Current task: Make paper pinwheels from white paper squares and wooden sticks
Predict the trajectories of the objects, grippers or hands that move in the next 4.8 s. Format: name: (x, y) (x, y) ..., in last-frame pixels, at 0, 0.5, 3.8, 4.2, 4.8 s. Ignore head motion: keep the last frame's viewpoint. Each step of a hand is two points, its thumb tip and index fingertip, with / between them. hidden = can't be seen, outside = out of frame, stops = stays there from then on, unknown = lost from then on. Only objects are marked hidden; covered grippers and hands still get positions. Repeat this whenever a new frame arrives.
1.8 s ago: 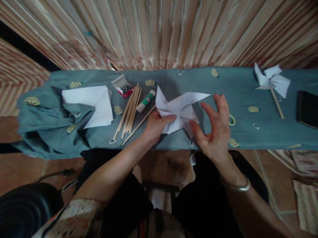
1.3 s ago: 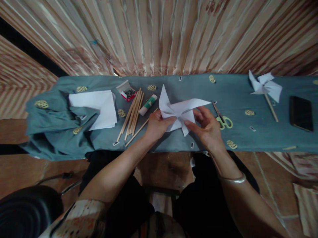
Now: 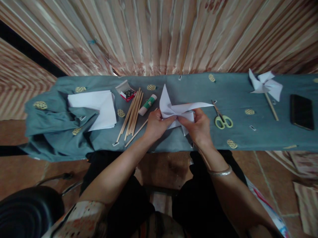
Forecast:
white paper pinwheel head: (178, 114) (177, 116) (56, 83) (93, 84) (172, 103)
small metal thumbtack: hidden hidden hidden (151, 101) (192, 117)
left hand: (176, 117)/(175, 114) (176, 118)/(176, 114) (56, 83)/(60, 83) (97, 86)/(99, 86) (170, 106)/(168, 107)
right hand: (178, 116)/(183, 110) (177, 119)/(181, 112) (123, 93)/(127, 94) (151, 102)/(155, 102) (193, 113)/(194, 114)

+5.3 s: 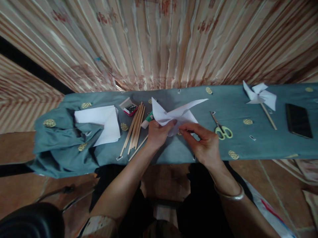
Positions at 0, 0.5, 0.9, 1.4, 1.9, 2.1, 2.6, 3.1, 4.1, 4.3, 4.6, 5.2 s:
small metal thumbtack: (179, 130) (172, 127) (180, 124) (178, 124) (178, 124) (179, 124) (179, 126) (179, 125) (179, 127) stops
left hand: (177, 121)/(175, 120) (172, 119)/(171, 120) (175, 120)/(175, 119) (179, 124)/(178, 121) (178, 125)/(179, 124) (178, 125)/(179, 125) (179, 125)/(179, 126) (178, 124)/(178, 125) (178, 126)/(178, 126) stops
right hand: (182, 131)/(178, 130) (173, 129)/(172, 128) (184, 128)/(180, 127) (183, 128)/(180, 129) (180, 128)/(180, 129) stops

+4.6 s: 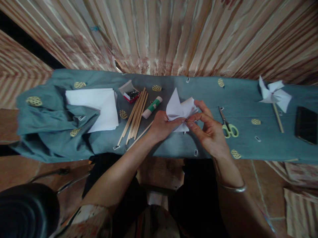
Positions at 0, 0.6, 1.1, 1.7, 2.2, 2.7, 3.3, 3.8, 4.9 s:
white paper pinwheel head: (182, 114) (181, 114) (181, 114) (180, 113) (182, 115) (185, 116) (187, 119) stops
left hand: (185, 120)/(184, 119) (185, 121)/(184, 119) (185, 122)/(183, 121) (188, 124)/(183, 122) (188, 123)/(184, 120) (188, 119)/(183, 116) (192, 124)/(187, 118) (187, 123)/(184, 118) (186, 121)/(182, 120)
right hand: (186, 123)/(187, 123) (187, 124)/(188, 124) (187, 123)/(188, 124) (187, 123)/(188, 124) (186, 122)/(192, 112) (194, 118)/(192, 112) (189, 125)/(190, 122) (187, 123)/(189, 122) (186, 122)/(188, 122)

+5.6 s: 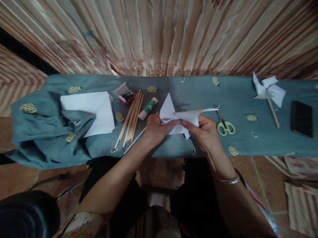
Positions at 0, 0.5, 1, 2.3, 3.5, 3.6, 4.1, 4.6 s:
white paper pinwheel head: (179, 120) (179, 119) (178, 119) (179, 120) (185, 134) (183, 136) (176, 141) (180, 144)
thin wooden stick: (141, 133) (141, 133) (141, 133) (141, 133) (141, 133) (141, 133) (141, 133) (156, 129)
left hand: (180, 121)/(177, 122) (179, 120)/(174, 124) (179, 120)/(174, 124) (183, 125)/(178, 121) (125, 108)/(129, 107) (121, 109)/(126, 107) (148, 127)/(147, 127) (159, 129)/(160, 129)
right hand: (180, 122)/(181, 119) (179, 122)/(181, 121) (179, 121)/(180, 119) (181, 123)/(182, 120) (190, 135)/(187, 131) (190, 136)/(186, 132) (183, 141)/(179, 139) (190, 144)/(181, 142)

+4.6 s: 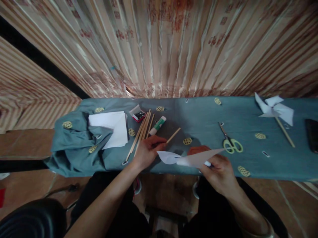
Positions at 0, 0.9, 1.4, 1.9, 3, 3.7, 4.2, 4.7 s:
white paper pinwheel head: (186, 159) (206, 155) (207, 155) (205, 156) (204, 153) (198, 146) (192, 152) (179, 159)
thin wooden stick: (164, 144) (188, 151) (189, 151) (190, 152) (190, 152) (184, 160) (180, 165) (170, 194)
left hand: (166, 144)/(168, 144) (187, 150)/(189, 155) (189, 152)/(189, 156) (192, 153)/(186, 160) (189, 152)/(186, 160) (183, 156)/(187, 154) (185, 166)/(184, 161) (180, 180)/(178, 175)
right hand: (195, 160)/(187, 158) (216, 155)/(208, 149) (218, 155)/(206, 149) (216, 156)/(203, 152) (214, 153)/(206, 148) (201, 147)/(200, 149) (193, 153)/(193, 150) (181, 158)/(183, 158)

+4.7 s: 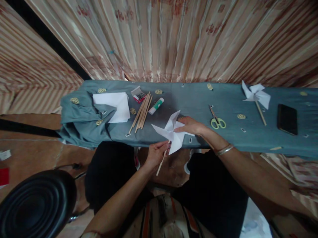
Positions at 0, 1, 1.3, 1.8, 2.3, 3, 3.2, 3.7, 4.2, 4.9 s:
thin wooden stick: (165, 154) (168, 157) (168, 155) (168, 155) (169, 155) (169, 154) (168, 154) (170, 155) (172, 154) (172, 154)
left hand: (173, 144)/(171, 143) (175, 144)/(175, 148) (174, 144)/(176, 149) (174, 144)/(175, 149) (174, 144)/(175, 148) (173, 144)/(175, 152) stops

